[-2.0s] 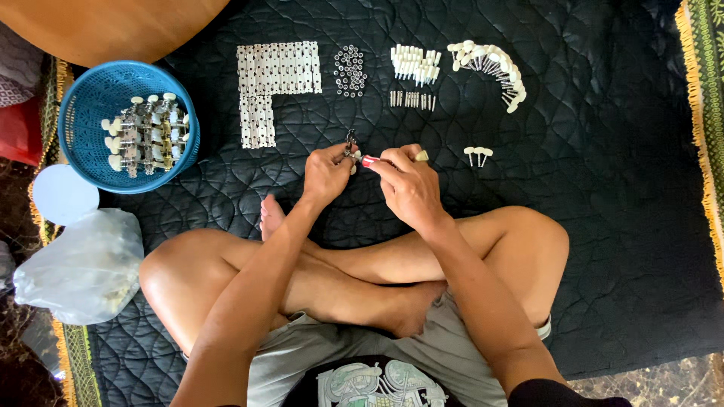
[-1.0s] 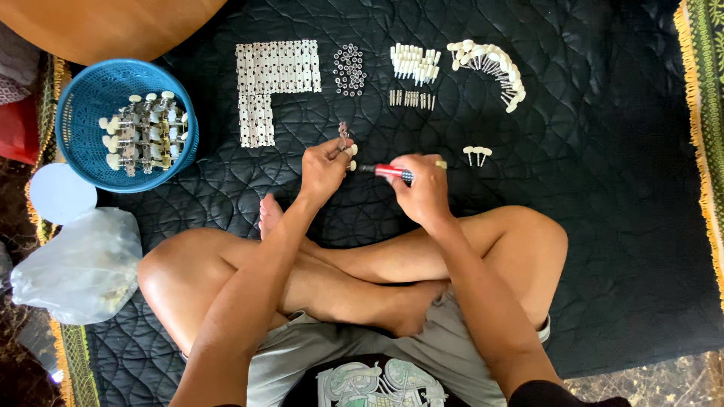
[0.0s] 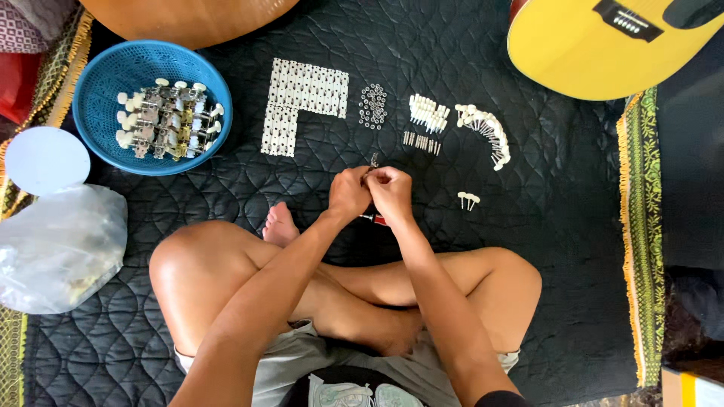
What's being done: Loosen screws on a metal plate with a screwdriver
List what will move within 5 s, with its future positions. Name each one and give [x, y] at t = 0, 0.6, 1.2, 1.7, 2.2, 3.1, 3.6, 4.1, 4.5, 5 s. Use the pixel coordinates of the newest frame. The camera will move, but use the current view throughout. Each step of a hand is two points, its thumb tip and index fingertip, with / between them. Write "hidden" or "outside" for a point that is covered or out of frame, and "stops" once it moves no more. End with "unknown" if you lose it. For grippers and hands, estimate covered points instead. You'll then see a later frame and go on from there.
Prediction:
metal guitar tuner plate: [372, 170] [349, 156] [347, 151] [346, 152] [347, 152] [350, 152] [350, 152] [350, 151] [351, 150] [373, 160]
tuning peg with cream knob: hidden [353, 163] [353, 159] [353, 158] [355, 160] [356, 160] [356, 159] [356, 159] [357, 158] [380, 167]
left hand: [367, 179]/[375, 179] [350, 164]/[352, 160] [352, 157]/[351, 152] [351, 159]/[351, 153] [354, 159]/[354, 155] [355, 161]/[354, 155] [356, 158]/[354, 154] [357, 158]/[355, 153] [357, 156]/[354, 151] [378, 170]/[381, 161]
right hand: [368, 179]/[365, 174] [372, 136]/[375, 136] [375, 125]/[375, 126] [371, 133]/[372, 133] [374, 134]/[375, 136] [372, 127]/[376, 130] [372, 129]/[375, 125] [370, 131]/[370, 129] [378, 134]/[379, 129] [404, 188]/[402, 182]

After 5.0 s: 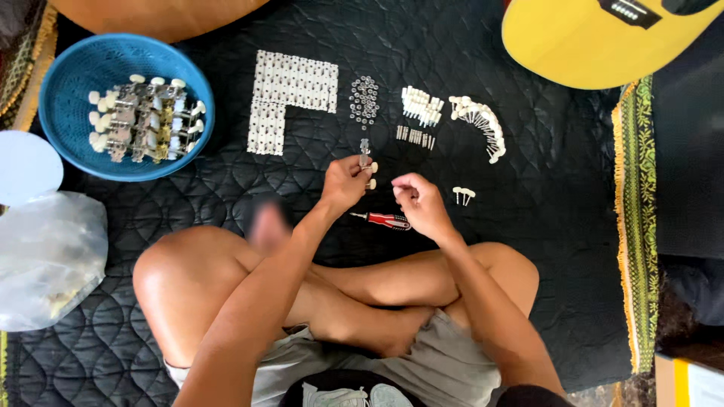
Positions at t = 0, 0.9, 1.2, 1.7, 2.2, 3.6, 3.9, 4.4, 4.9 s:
metal guitar tuner plate: [364, 161] [372, 166] [372, 166] [371, 165] [372, 164] [374, 166] [374, 166] [387, 172] [388, 175]
tuning peg with cream knob: [372, 167] [379, 173] [379, 173] [379, 170] [382, 170] [492, 160] stops
left hand: [370, 171]/[373, 161] [380, 174]/[379, 163] [379, 175]/[380, 163] [378, 174]/[380, 162] [378, 174]/[379, 164] [381, 175]/[382, 167] [381, 176]/[382, 167] [394, 185]/[398, 173] [398, 189]/[402, 178]
right hand: [398, 189]/[395, 183] [381, 172]/[377, 170] [383, 172]/[378, 170] [384, 170]/[379, 168] [386, 169]/[382, 165] [491, 163]/[491, 162] [492, 165]/[495, 164] [404, 176]/[394, 166] [390, 178]/[384, 177]

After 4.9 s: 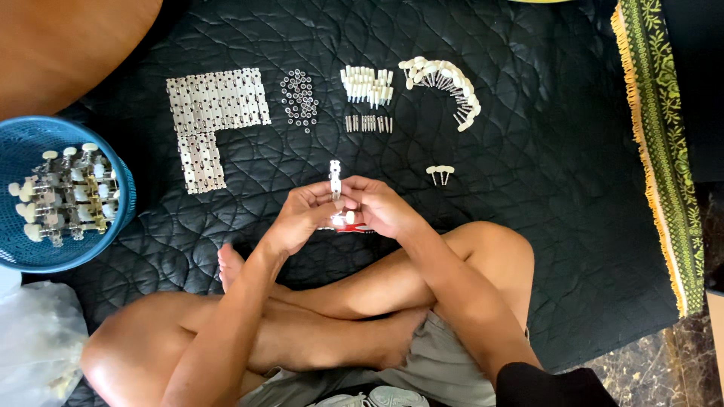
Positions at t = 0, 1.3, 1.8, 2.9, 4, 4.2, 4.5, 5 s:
metal guitar tuner plate: [336, 189] [320, 180] [319, 180] [299, 168] [292, 163] stops
left hand: [347, 204]/[352, 188] [329, 202]/[329, 174] [325, 198]/[322, 176] [306, 185]/[304, 172] [301, 180]/[297, 164] stops
right hand: [341, 190]/[335, 190] [398, 131]/[401, 118] [402, 129]/[404, 118] [330, 159]/[326, 152] [305, 140]/[307, 136] stops

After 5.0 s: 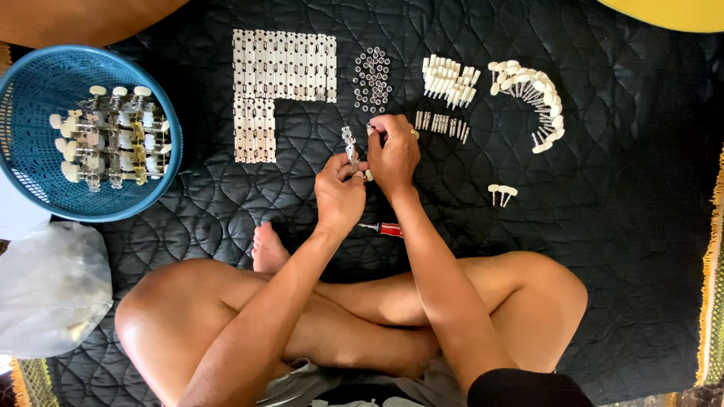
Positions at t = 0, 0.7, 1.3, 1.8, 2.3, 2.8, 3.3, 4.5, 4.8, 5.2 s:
small round metal gear: [370, 125] [368, 128] [370, 129] [369, 129] [377, 125] [383, 123] [385, 122] [377, 126] stops
right hand: [371, 131]/[373, 125] [372, 134]/[372, 126] [374, 136]/[371, 124] [373, 134]/[368, 125] [382, 127]/[377, 121] [387, 124]/[381, 115] [391, 123]/[384, 114] [394, 122]/[389, 120] [388, 127]/[380, 127] [383, 125]/[378, 125]

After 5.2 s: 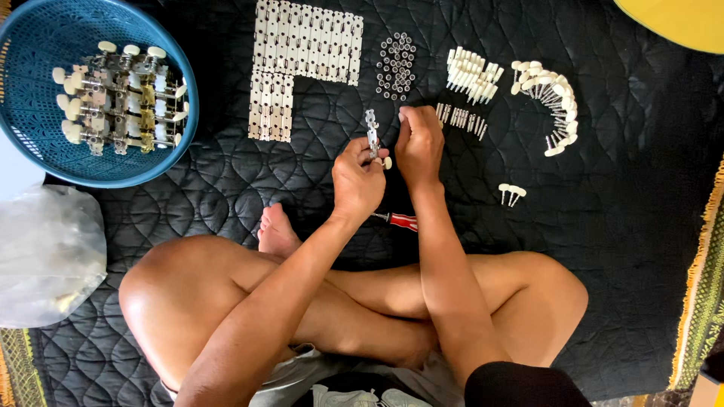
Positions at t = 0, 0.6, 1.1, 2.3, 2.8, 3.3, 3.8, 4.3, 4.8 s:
red flag-patterned screwdriver: [402, 220] [402, 220] [402, 220] [409, 294] [410, 306] [403, 322] [408, 361] [416, 384] [363, 260]
metal guitar tuner plate: [373, 135] [372, 136] [373, 132] [361, 202] [365, 213] [373, 242] [370, 317] [382, 345] [334, 213]
left hand: [376, 160]/[377, 141] [374, 159]/[376, 142] [380, 158]/[379, 137] [370, 220]/[380, 199] [373, 227]/[384, 212] [383, 252]/[394, 244] [381, 316]/[400, 317] [384, 344]/[410, 351] [338, 223]/[349, 215]
right hand: [407, 113]/[401, 112] [398, 104]/[394, 103] [434, 104]/[433, 106] [405, 297]/[410, 276] [404, 309]/[406, 290] [412, 303]/[386, 320] [423, 344]/[390, 355] [425, 368]/[406, 375] [352, 262]/[355, 240]

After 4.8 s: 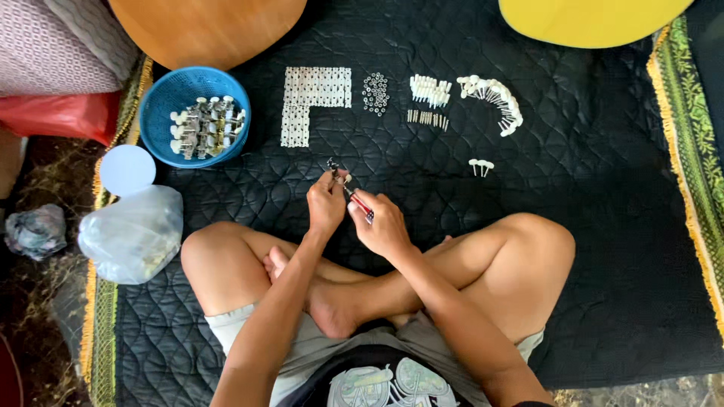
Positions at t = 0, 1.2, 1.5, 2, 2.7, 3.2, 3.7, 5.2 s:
red flag-patterned screwdriver: [360, 205] [379, 177] [382, 177] [383, 178] [386, 178] stops
metal guitar tuner plate: [336, 173] [348, 160] [347, 161] [352, 160] stops
left hand: [340, 181]/[347, 174] [353, 167]/[357, 157] [353, 168]/[356, 158] [364, 172]/[360, 155] stops
right hand: [351, 206]/[353, 193] [381, 176]/[389, 172] [376, 180]/[386, 165] [388, 175]/[394, 178] [390, 181]/[393, 169] [383, 178]/[398, 164] [391, 176]/[395, 168] [382, 178]/[398, 164]

